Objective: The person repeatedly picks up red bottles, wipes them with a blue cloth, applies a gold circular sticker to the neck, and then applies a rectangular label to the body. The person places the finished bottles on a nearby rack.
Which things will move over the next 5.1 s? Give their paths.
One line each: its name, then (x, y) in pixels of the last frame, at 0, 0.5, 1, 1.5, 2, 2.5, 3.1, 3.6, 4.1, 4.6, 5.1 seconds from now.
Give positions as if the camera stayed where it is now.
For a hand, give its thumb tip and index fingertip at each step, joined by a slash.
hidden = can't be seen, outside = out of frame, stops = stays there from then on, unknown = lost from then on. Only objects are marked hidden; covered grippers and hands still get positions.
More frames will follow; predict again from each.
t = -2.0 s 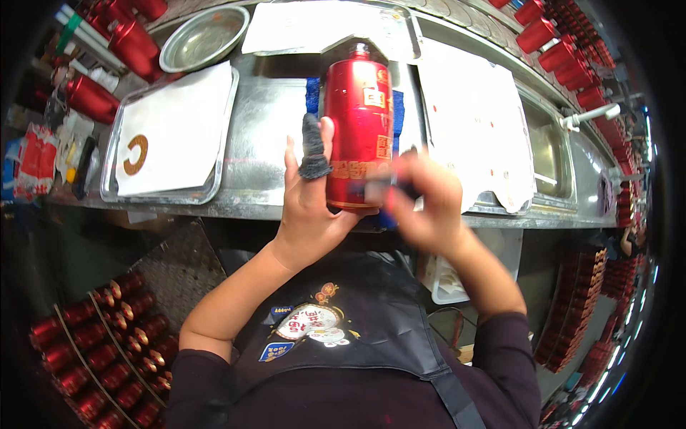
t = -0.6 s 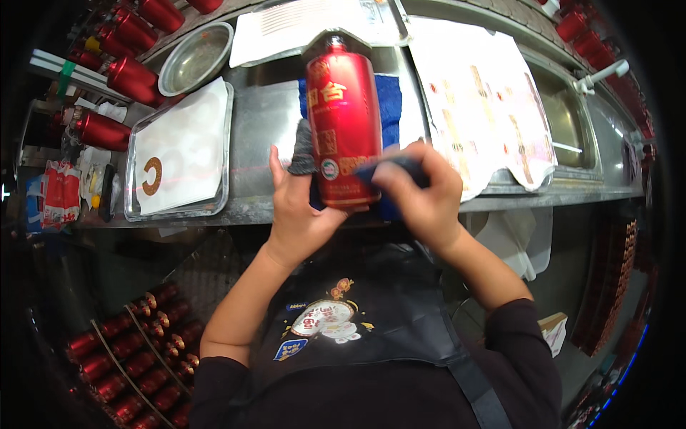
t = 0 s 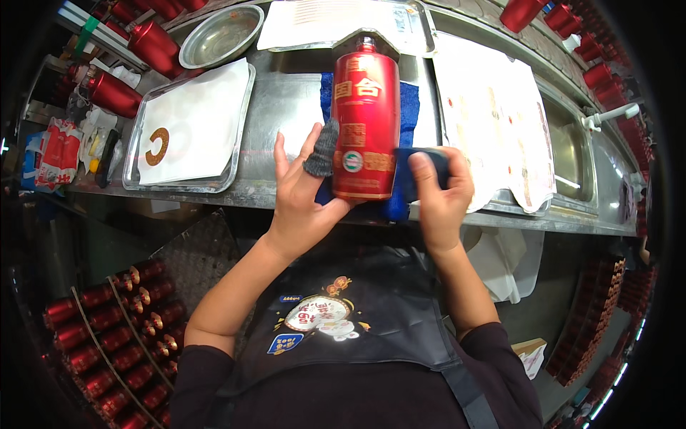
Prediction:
red bottle with gold labels: (366, 123) (366, 123) (366, 123) (367, 125) (404, 111) (206, 294) (206, 371) stops
blue squeegee card: (420, 172) (414, 191) (425, 171) (443, 68) hidden hidden hidden (290, 206) (300, 172) (298, 179) (313, 184)
red bottle with gold labels: hidden hidden hidden hidden hidden hidden (204, 396) (204, 396) (208, 388) (211, 388) (180, 395)
left hand: (356, 197)/(342, 136) (357, 193)/(340, 138) (360, 210)/(340, 177) (335, 116)/(333, 122) (397, 28)/(379, 36) (168, 292)/(168, 292) (198, 377)/(201, 381) (198, 375)/(198, 379) (201, 393)/(198, 394) (204, 395)/(202, 398) (167, 349)/(167, 351)
right hand: (411, 167)/(419, 161) (408, 175)/(421, 178) (412, 155)/(421, 153) (428, 68)/(436, 65) (405, 179)/(428, 119) (295, 261)/(225, 223) (279, 217)/(251, 179) (281, 222)/(263, 185) (301, 189)/(279, 158) (305, 195)/(278, 167) (274, 155)/(280, 160)

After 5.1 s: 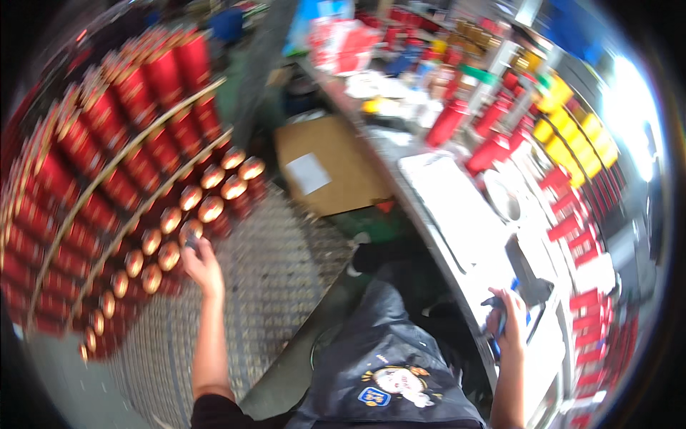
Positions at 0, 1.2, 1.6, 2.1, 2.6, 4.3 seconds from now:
blue squeegee card: (497, 316) (514, 362) (519, 327) (522, 327) hidden hidden
plain red bottle: (488, 153) (486, 154) (513, 235) (522, 271) (518, 277) (523, 281)
gold C-shaped sticker: (441, 191) (441, 191) (441, 191) (441, 191) (441, 191) (428, 188)
left hand: (202, 239)/(197, 238) (498, 157)/(490, 132) (528, 186)/(523, 196) (529, 285)/(534, 242) (514, 294)/(526, 263) (408, 181)/(398, 162)
right hand: (506, 291)/(492, 293) (525, 356)/(519, 349) (521, 324)/(519, 316) (517, 315)/(528, 302) (488, 310)/(520, 290) (514, 329)/(523, 313)

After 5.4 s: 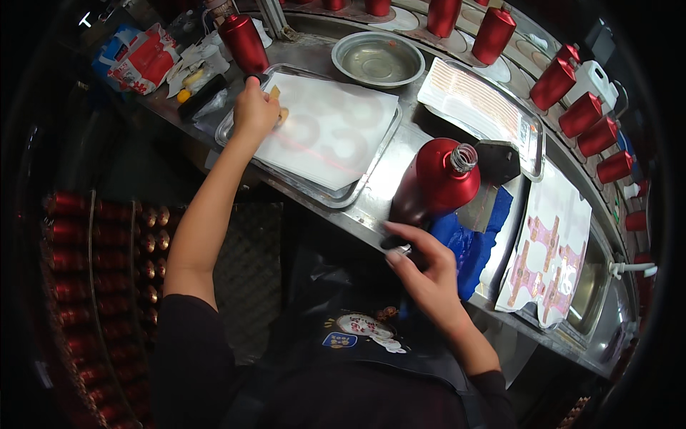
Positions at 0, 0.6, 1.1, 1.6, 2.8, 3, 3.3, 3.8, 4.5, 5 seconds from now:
blue squeegee card: (413, 257) (437, 297) (492, 229) (475, 228) (472, 231) (471, 232) (469, 233) (470, 238) (468, 229) (468, 223)
gold C-shaped sticker: (278, 106) (427, 229) (462, 187) (454, 184) (455, 187) (455, 186) (452, 185) (451, 180) (446, 183) (446, 183)
left hand: (271, 98)/(258, 91) (396, 206)/(384, 158) (417, 173)/(405, 141) (433, 178)/(421, 139) (428, 172)/(423, 148) (432, 168)/(428, 145) (431, 170)/(432, 140) (448, 196)/(429, 143) (438, 213)/(427, 172) (443, 223)/(446, 190)
right hand: (393, 256)/(394, 223) (444, 241)/(443, 216) (484, 180)/(495, 157) (470, 186)/(497, 153) unknown

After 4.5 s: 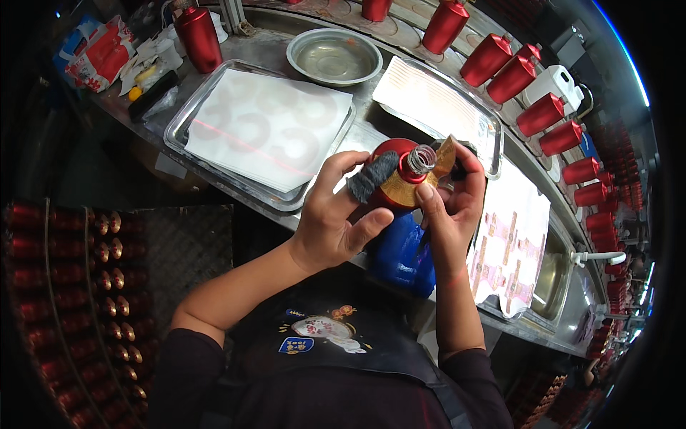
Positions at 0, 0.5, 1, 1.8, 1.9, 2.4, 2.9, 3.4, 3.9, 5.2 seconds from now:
blue squeegee card: (426, 231) (425, 224) (420, 212) (423, 233) (419, 236) (423, 217) (423, 226) (424, 224) (424, 223) (457, 186)
plain red bottle: (399, 177) (400, 176) (401, 184) (398, 195) (399, 195) (401, 193) (403, 193) (404, 193) (403, 194) (395, 193)
gold C-shaped sticker: (405, 190) (392, 176) (387, 180) (382, 193) (379, 195) (386, 200) (385, 205) (382, 208) (383, 208) (379, 202)
left hand: (395, 216)/(382, 173) (400, 224)/(402, 192) (397, 215)/(391, 140) (386, 229)/(393, 148) (385, 230)/(394, 151) (374, 192)/(383, 150) (373, 196)/(384, 153) (375, 198)/(384, 154) (379, 205)/(384, 155) (376, 237)/(387, 156)
right hand: (421, 183)/(451, 143) (429, 164)/(444, 129) (414, 168)/(433, 124) (415, 184)/(435, 136) (411, 184)/(432, 138) (391, 203)/(420, 162) (388, 212)/(412, 166) (393, 211)/(412, 166) (396, 206)/(411, 167) (446, 177)/(456, 167)

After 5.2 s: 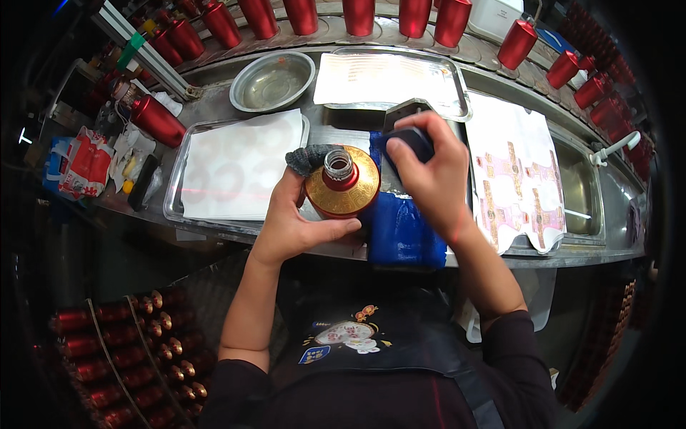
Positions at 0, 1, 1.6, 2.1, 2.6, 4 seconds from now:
blue squeegee card: (405, 148) (370, 202) (384, 189) (375, 202) stops
gold C-shaped sticker: (343, 196) (350, 183) (352, 182) (355, 187) (348, 188) (335, 193)
left hand: (354, 229)/(333, 152) (381, 200)/(335, 153) (369, 221)/(324, 139) (380, 217)/(342, 150) (380, 223)/(340, 157) (365, 207)/(313, 165)
right hand: (389, 145)/(397, 130) (371, 212)/(349, 206) (376, 198)/(370, 186) (369, 207)/(362, 193) (368, 213)/(361, 202) (361, 201)/(362, 184)

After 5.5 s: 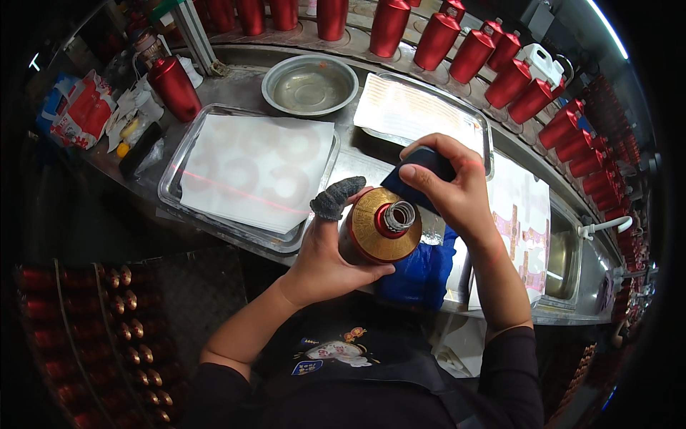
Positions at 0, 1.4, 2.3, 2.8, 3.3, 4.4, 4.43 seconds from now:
blue squeegee card: (416, 177) (387, 264) (464, 283) (449, 300) (462, 295) (534, 254) (532, 265)
plain red bottle: (379, 227) (388, 218) (414, 216) (440, 245) (435, 250) stops
gold C-shaped sticker: (382, 238) (390, 206) (386, 153) (437, 180) (438, 183) hidden hidden
thin gold strip decal: hidden hidden hidden hidden hidden (515, 193) (511, 208)
left hand: (387, 271)/(357, 182) (402, 247)/(370, 183) (425, 238)/(383, 158) (463, 222)/(419, 193) (382, 137)/(356, 128) (503, 182)/(497, 146) (496, 196)/(493, 156)
right hand: (406, 175)/(408, 159) (388, 275)/(381, 271) (461, 270)/(458, 258) (423, 300)/(453, 253) (444, 298)/(458, 258) (518, 206)/(509, 203) (521, 220)/(511, 219)

